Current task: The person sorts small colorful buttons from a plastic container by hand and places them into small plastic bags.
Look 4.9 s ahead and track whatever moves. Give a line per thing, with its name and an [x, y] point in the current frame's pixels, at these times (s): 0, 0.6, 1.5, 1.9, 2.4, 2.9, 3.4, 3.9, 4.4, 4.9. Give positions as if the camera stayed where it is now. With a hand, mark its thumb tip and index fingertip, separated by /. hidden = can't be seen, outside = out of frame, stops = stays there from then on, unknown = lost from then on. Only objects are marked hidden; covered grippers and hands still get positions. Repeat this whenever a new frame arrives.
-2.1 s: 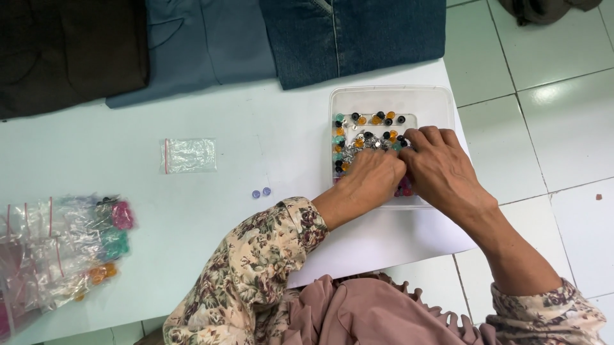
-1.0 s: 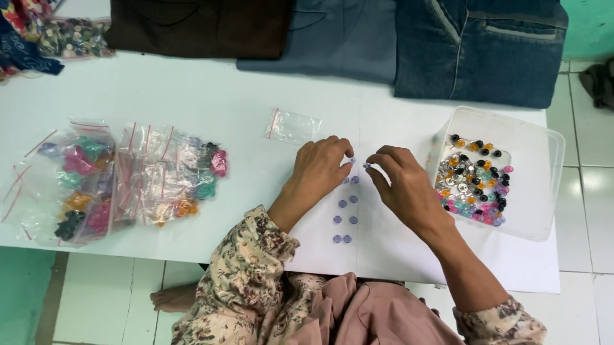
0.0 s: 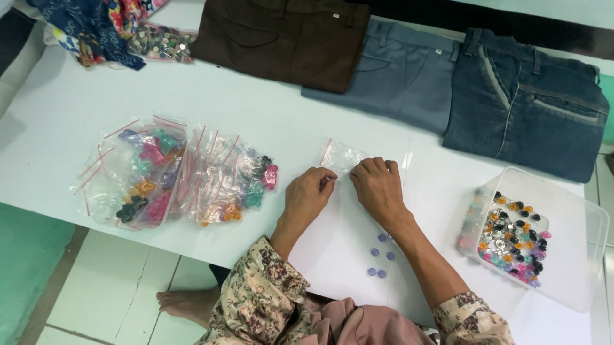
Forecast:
small clear zip bag: [345, 158] [364, 156] [380, 176] [388, 176] [390, 174] [379, 181] [385, 186] [368, 180] stops
left hand: [331, 181]/[332, 178] [352, 149]/[348, 168] [390, 174]/[373, 177] [390, 171]/[382, 177] [390, 180]/[392, 156] [391, 192]/[389, 160] [412, 195]/[418, 159] [500, 266]/[486, 246] [490, 273]/[472, 259] [477, 238]/[483, 235]
right hand: [355, 177]/[356, 175] [382, 176]/[378, 171] [394, 191]/[395, 177] [389, 190]/[390, 187] [407, 181]/[406, 184] [396, 182]/[393, 180] [428, 190]/[425, 184] [535, 242]/[540, 228] [519, 242]/[526, 220] [522, 272]/[509, 243]

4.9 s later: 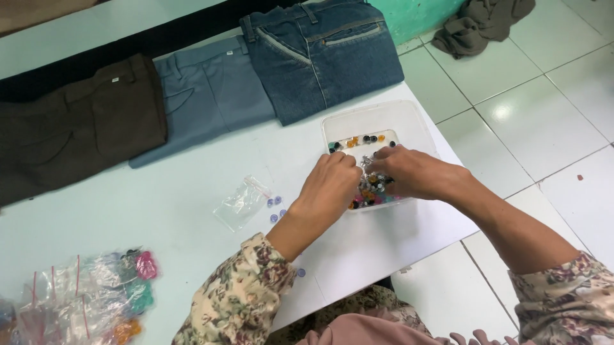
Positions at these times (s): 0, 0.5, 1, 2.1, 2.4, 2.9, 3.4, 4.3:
handful of mixed colorful buttons: hidden hidden [380, 166] [382, 174] [377, 163] [372, 150] [369, 157] hidden
left hand: [350, 187]/[352, 182] [369, 182]/[366, 184] [366, 190]/[366, 163] [365, 187]/[363, 171] [363, 172]/[365, 156] [357, 160]/[369, 134] [352, 156]/[369, 133] [357, 172]/[361, 153]
right hand: [391, 192]/[371, 174] [389, 180]/[380, 167] [402, 188]/[382, 159] [391, 186]/[378, 168] [378, 173]/[372, 160] [384, 165]/[370, 143] [391, 156]/[373, 140] [374, 188]/[368, 171]

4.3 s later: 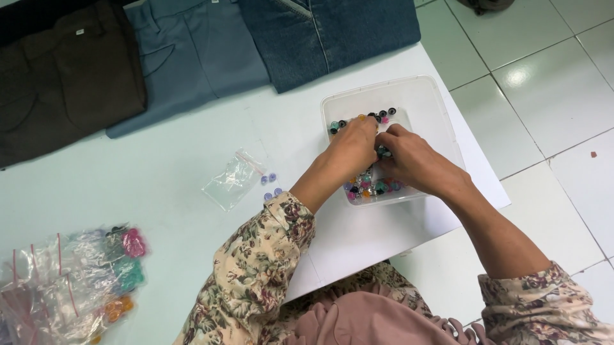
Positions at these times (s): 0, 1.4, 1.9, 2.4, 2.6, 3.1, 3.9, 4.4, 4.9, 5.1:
left hand: [365, 150]/[370, 128] [340, 115]/[352, 102] [366, 146]/[367, 148] [378, 172]/[376, 171] [375, 165]/[376, 167] [375, 167]/[372, 158] [369, 177]/[373, 183] [370, 177]/[373, 181] [265, 218]/[274, 207] [225, 201]/[225, 189]
right hand: [383, 168]/[376, 149] [373, 131]/[352, 126] [396, 167]/[385, 143] [391, 176]/[390, 163] [397, 170]/[396, 158] [395, 179]/[389, 163] [398, 201]/[388, 195] [397, 182]/[385, 173] [285, 209]/[261, 200] [260, 196]/[241, 186]

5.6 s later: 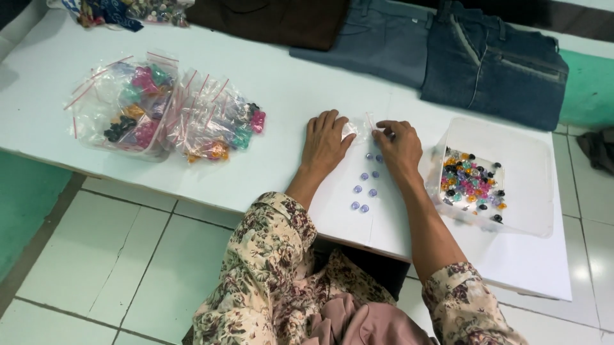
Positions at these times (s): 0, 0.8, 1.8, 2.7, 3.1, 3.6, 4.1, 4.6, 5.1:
small clear zip bag: [356, 128] [346, 138] [364, 130] [367, 133] [364, 135] [360, 142] [350, 122] [338, 131] [338, 131]
left hand: [353, 135]/[345, 120] [353, 125]/[350, 121] [367, 129]/[362, 127] [364, 130]/[357, 129] [372, 149]/[378, 110] [367, 146]/[371, 114] [350, 116]/[353, 91] [183, 163]/[183, 154] [202, 153]/[188, 142]
right hand: [377, 133]/[381, 126] [369, 127]/[367, 125] [380, 127]/[380, 124] [363, 135]/[367, 130] [372, 135]/[372, 136] [376, 135]/[370, 133] [370, 130]/[371, 122] [225, 149]/[226, 108] [242, 112]/[237, 98]

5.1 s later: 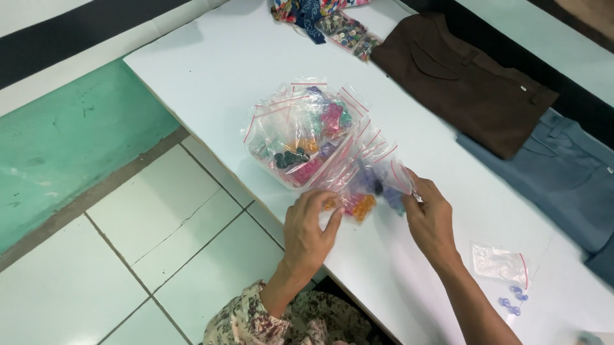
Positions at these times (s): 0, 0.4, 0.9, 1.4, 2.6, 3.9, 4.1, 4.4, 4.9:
bags of teal, orange and pink buttons: [376, 187] [355, 196] [358, 205] [360, 209] [358, 171] [344, 106] [348, 116] [322, 139] [312, 133]
bags of black and purple buttons: [372, 178] [372, 178] [384, 175] [375, 195] stops
left hand: [343, 210]/[335, 192] [351, 208]/[330, 185] [351, 203]/[349, 192] [349, 200]/[350, 189] [346, 173]/[336, 137] [270, 127]/[237, 103] [281, 129]/[245, 91] [281, 124]/[252, 89] [326, 163]/[319, 144]
right hand: [407, 192]/[405, 171] [369, 205]/[373, 177] [390, 203]/[395, 171] [386, 216]/[386, 201] [360, 192]/[358, 193] [343, 89]/[355, 122] [344, 98]/[352, 128] [320, 127]/[339, 141] [323, 111]/[346, 114]

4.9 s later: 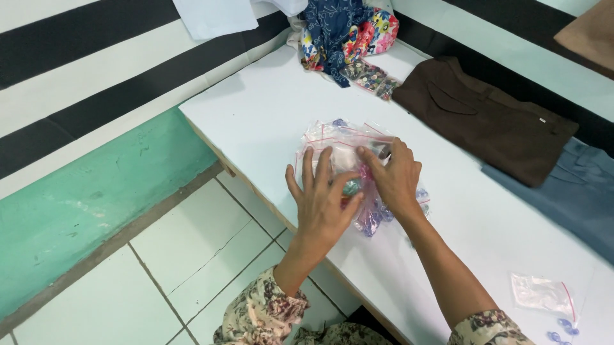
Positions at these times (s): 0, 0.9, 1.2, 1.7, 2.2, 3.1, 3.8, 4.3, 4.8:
bags of teal, orange and pink buttons: [347, 168] [338, 167] [335, 167] [340, 166] [335, 163] stops
bags of black and purple buttons: [420, 206] [420, 206] [420, 206] [420, 206] [420, 206] [434, 213] [458, 242] [457, 231] [452, 234]
left hand: [363, 195]/[356, 177] [371, 207]/[364, 187] [353, 207]/[353, 187] [362, 210]/[367, 183] [407, 211]/[413, 202] [397, 226]/[399, 211] [414, 203]/[407, 185] [412, 206]/[415, 208] [416, 212]/[424, 221]
right hand: [358, 148]/[378, 150] [372, 163]/[380, 136] [364, 182]/[363, 173] [378, 185]/[365, 180] [426, 217]/[437, 199] [407, 200]/[415, 176] [428, 228]/[418, 223] [446, 217]/[439, 209] [426, 215]/[424, 202]

